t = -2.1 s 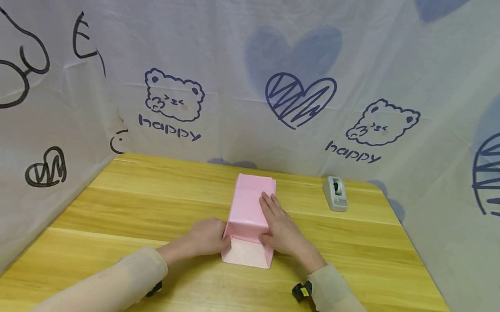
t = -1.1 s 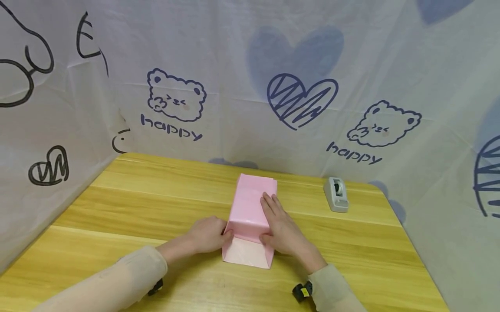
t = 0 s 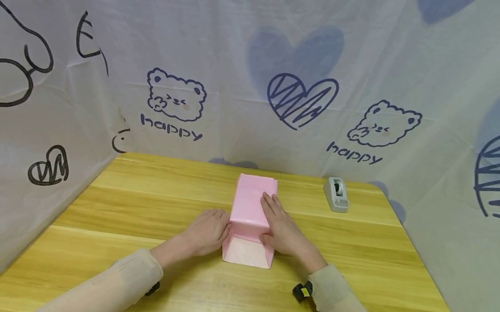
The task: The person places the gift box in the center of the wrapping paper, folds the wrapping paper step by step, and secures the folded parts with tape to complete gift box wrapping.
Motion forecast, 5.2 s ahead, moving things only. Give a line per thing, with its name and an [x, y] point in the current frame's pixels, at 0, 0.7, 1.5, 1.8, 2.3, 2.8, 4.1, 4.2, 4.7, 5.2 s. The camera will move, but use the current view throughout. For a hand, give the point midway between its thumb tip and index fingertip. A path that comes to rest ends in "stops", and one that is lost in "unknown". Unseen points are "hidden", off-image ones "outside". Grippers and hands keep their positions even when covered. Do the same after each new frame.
left hand: [229, 222] [227, 229] [227, 235] [237, 213] [256, 211] stops

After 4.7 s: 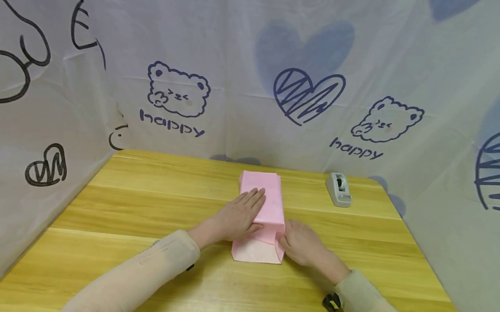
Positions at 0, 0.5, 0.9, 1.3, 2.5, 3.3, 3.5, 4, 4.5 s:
right hand: [278, 228] [278, 235] [279, 241] [279, 248] [284, 216] [268, 210] stops

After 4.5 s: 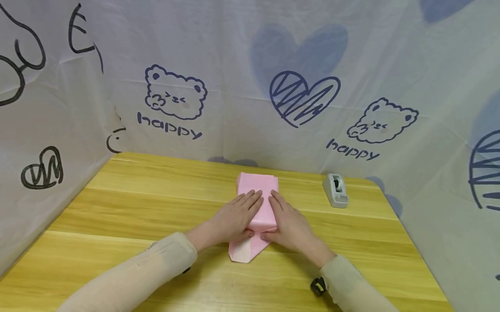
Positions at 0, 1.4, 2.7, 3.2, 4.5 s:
right hand: [263, 212] [268, 214] [268, 216] [265, 215] [268, 248]

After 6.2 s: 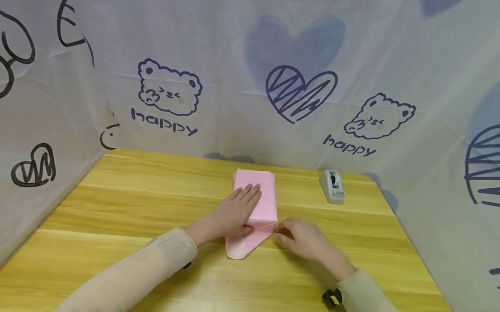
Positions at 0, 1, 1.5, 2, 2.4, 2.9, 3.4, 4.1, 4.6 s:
right hand: [272, 230] [262, 209] [261, 208] unknown

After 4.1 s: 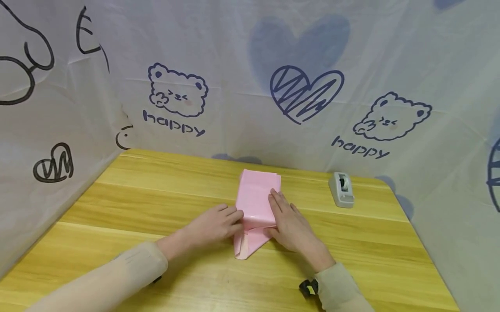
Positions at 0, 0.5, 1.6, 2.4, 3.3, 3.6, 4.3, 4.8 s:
left hand: [238, 227] [241, 221] [252, 210] unknown

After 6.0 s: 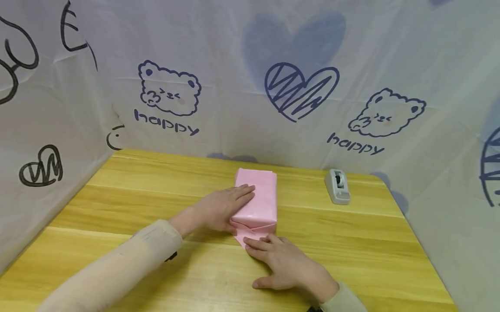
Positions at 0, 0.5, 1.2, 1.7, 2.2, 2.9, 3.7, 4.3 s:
left hand: [245, 210] [245, 207] [247, 205] [248, 206] [247, 206] [248, 206] [239, 238] [242, 238]
right hand: [247, 259] [247, 260] [248, 261] [247, 263] [262, 221] [259, 208] stops

